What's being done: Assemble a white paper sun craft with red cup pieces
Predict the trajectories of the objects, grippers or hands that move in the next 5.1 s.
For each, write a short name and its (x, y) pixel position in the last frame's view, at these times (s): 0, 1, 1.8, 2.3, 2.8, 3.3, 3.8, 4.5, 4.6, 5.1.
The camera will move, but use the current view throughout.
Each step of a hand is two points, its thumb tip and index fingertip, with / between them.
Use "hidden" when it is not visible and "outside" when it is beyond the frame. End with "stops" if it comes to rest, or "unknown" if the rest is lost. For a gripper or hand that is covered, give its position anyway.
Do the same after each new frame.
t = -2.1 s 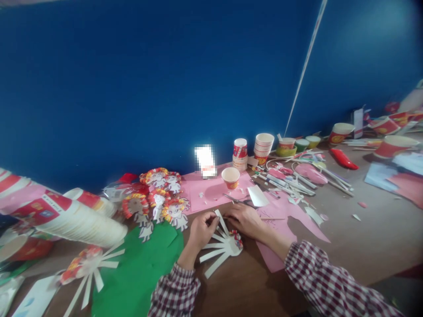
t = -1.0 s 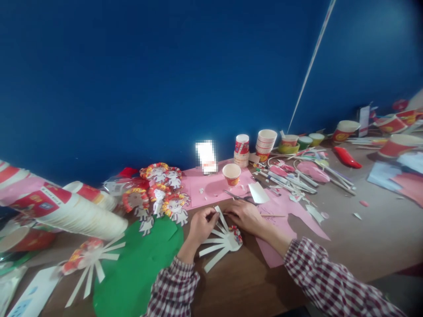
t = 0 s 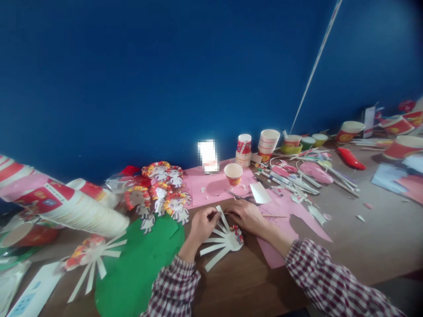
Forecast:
left hand: (220, 213)/(220, 216) (220, 213)/(220, 214) (219, 214)/(220, 214) (219, 214)/(220, 216) (220, 216)/(223, 215) (213, 214)/(216, 207) (219, 222)/(221, 216) (222, 212)/(219, 214) stops

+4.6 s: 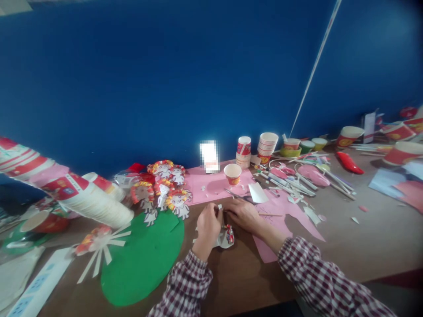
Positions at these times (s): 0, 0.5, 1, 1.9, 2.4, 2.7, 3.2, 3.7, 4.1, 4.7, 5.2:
thin wooden stick: (260, 214) (260, 213) (261, 213) (257, 203) (256, 204) (256, 204) (255, 204) (253, 202) (252, 202) (252, 198) (252, 202)
right hand: (229, 211)/(224, 210) (229, 212)/(223, 209) (231, 209)/(227, 209) (228, 200)/(223, 196) (227, 201)/(222, 198) (227, 201)/(222, 198) (227, 202)/(222, 199) (228, 203)/(221, 201) (226, 205)/(220, 202) (227, 205)/(222, 204) (224, 206)/(219, 203)

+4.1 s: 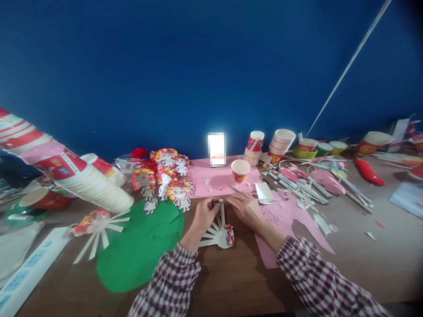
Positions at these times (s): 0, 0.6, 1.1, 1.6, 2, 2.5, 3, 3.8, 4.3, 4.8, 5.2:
right hand: (231, 202)/(224, 199) (232, 202)/(227, 201) (228, 203)/(224, 200) (229, 204)/(227, 205) (229, 205)/(225, 204) (228, 204)/(227, 206) (227, 204)/(225, 204) (226, 205)/(229, 207) stops

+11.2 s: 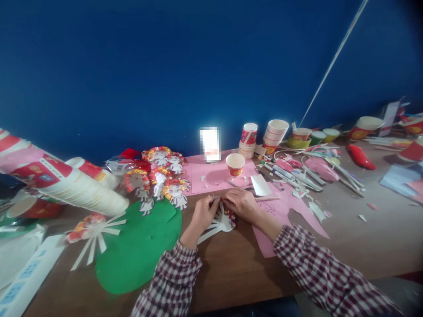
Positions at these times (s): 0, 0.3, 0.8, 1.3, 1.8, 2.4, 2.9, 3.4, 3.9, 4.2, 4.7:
left hand: (219, 199)/(223, 199) (220, 201)/(224, 201) (220, 200)/(223, 202) (219, 200)/(221, 205) (219, 200)/(219, 209) (220, 201)/(222, 205) (219, 202)/(222, 201) (220, 203)/(222, 201) (220, 201)/(223, 202) stops
right hand: (224, 200)/(226, 203) (224, 201)/(226, 204) (223, 202)/(222, 200) (223, 201)/(223, 202) (224, 202)/(225, 204) (223, 203)/(224, 203) (224, 203)/(218, 199) (223, 203)/(223, 203) stops

